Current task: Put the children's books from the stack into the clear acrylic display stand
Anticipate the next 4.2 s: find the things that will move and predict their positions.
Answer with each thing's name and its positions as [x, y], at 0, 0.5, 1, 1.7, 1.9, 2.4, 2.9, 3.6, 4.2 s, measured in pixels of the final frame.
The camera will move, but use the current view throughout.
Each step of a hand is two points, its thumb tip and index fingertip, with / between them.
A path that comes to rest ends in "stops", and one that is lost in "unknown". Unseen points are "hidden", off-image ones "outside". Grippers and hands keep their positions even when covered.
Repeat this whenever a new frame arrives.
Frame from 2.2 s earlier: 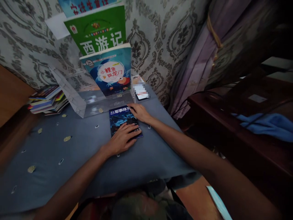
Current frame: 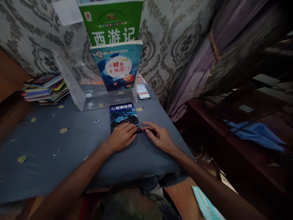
left hand: [137, 134]/[139, 130] [130, 130]/[130, 133] [134, 128]/[132, 121] [133, 126]/[133, 123] [133, 126]/[133, 123] [126, 121]/[125, 119] [117, 118]/[115, 118] [118, 114]/[118, 108] [118, 113]/[119, 107]
right hand: [146, 130]/[141, 122] [130, 153]/[123, 148] [112, 163]/[109, 156] [154, 117]/[148, 112] [153, 118]/[147, 112] [146, 124]/[142, 122] [137, 112]/[135, 109] [135, 108]/[132, 104] [136, 108]/[132, 104]

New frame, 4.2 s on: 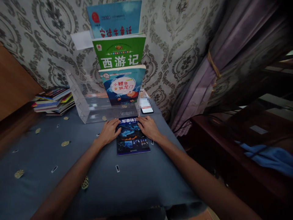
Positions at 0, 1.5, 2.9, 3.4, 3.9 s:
left hand: [120, 128]/[121, 121] [139, 154]/[145, 144] [140, 167]/[145, 157] unknown
right hand: [138, 123]/[135, 119] [140, 123]/[136, 118] [144, 151]/[140, 140] [144, 152]/[140, 140] unknown

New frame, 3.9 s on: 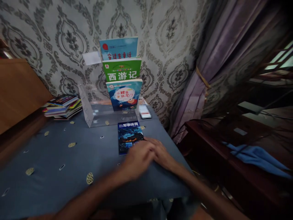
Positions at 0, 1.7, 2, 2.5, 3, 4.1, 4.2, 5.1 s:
teal little carp storybook: [125, 95] [125, 95] [125, 95] [125, 95] [125, 95] [125, 96] [124, 89] [124, 76]

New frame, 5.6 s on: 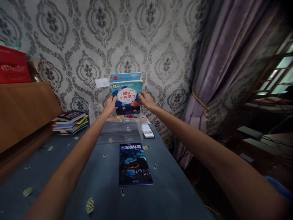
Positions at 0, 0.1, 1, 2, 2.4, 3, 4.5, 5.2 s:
right hand: [138, 94]/[136, 95] [138, 94]/[136, 97] [140, 100]/[138, 100] [135, 105]/[138, 101] [137, 106]/[138, 102] [138, 150]/[134, 146] [138, 147]/[134, 144] [149, 173]/[141, 164]

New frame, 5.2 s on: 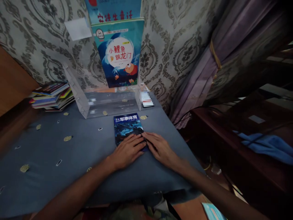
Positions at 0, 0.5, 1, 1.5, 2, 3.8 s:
dark blue military sports magazine: [129, 130] [129, 133] [129, 134] [128, 137] [123, 120] [124, 74]
left hand: [143, 152]/[148, 144] [127, 134]/[126, 126] [117, 126]/[116, 118] [114, 118]/[117, 120] [101, 107]/[112, 108] [110, 72]/[112, 71]
right hand: [148, 142]/[139, 134] [146, 143]/[139, 136] [136, 133]/[133, 127] [138, 130]/[135, 121] [139, 110]/[134, 108] unknown

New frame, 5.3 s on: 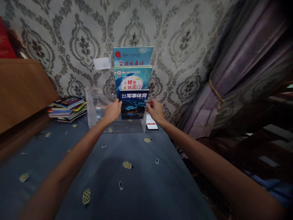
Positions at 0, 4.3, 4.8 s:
black book with red and pink cover print: [68, 102] [60, 104] [60, 118]
left hand: [121, 102]/[120, 103] [65, 112]/[65, 105] [58, 133]/[62, 124]
right hand: [146, 104]/[146, 104] [106, 175]/[104, 179] [108, 177]/[106, 184]

